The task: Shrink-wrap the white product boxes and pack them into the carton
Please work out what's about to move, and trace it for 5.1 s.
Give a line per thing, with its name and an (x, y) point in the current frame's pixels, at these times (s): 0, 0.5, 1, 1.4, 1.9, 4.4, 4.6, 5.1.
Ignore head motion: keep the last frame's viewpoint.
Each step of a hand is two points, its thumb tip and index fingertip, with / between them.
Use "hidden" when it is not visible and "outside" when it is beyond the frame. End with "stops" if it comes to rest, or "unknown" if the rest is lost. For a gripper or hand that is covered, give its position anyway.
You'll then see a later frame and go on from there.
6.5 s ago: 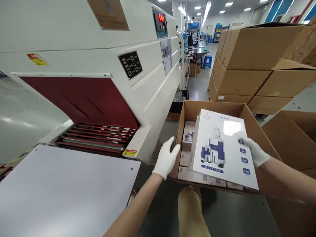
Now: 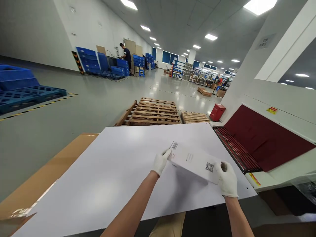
white product box with pump picture: (195, 163) (197, 159) (196, 158) (194, 161) (184, 185) outside outside outside
left hand: (171, 149)/(173, 148) (187, 146)/(181, 144) (179, 139)/(179, 141) (172, 148)/(173, 149) (162, 183)/(169, 182) unknown
right hand: (216, 161)/(220, 161) (217, 151)/(214, 151) (217, 151)/(214, 150) (219, 160)/(215, 157) (204, 214)/(203, 196) unknown

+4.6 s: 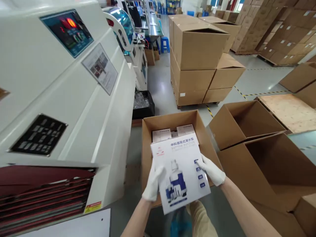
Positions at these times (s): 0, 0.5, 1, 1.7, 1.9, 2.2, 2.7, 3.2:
white product box with pump picture: (180, 171) (197, 157) (192, 141) (192, 141) (192, 141) (192, 141) hidden hidden
large brown cardboard carton: (175, 151) (175, 151) (175, 151) (181, 145) (181, 146) (182, 151) (179, 152) (172, 148)
left hand: (162, 168)/(160, 157) (190, 154)/(192, 157) (180, 146)/(179, 145) (146, 123)/(150, 115) (152, 118)/(157, 115) (175, 123)/(177, 122) (182, 156)/(182, 144) (151, 148)/(141, 143)
right hand: (196, 161)/(191, 154) (201, 155)/(203, 158) (208, 201)/(205, 195) (202, 155)/(206, 149) (190, 156)/(193, 149) (186, 161)/(190, 152) (220, 151)/(217, 151) (184, 146)/(183, 140)

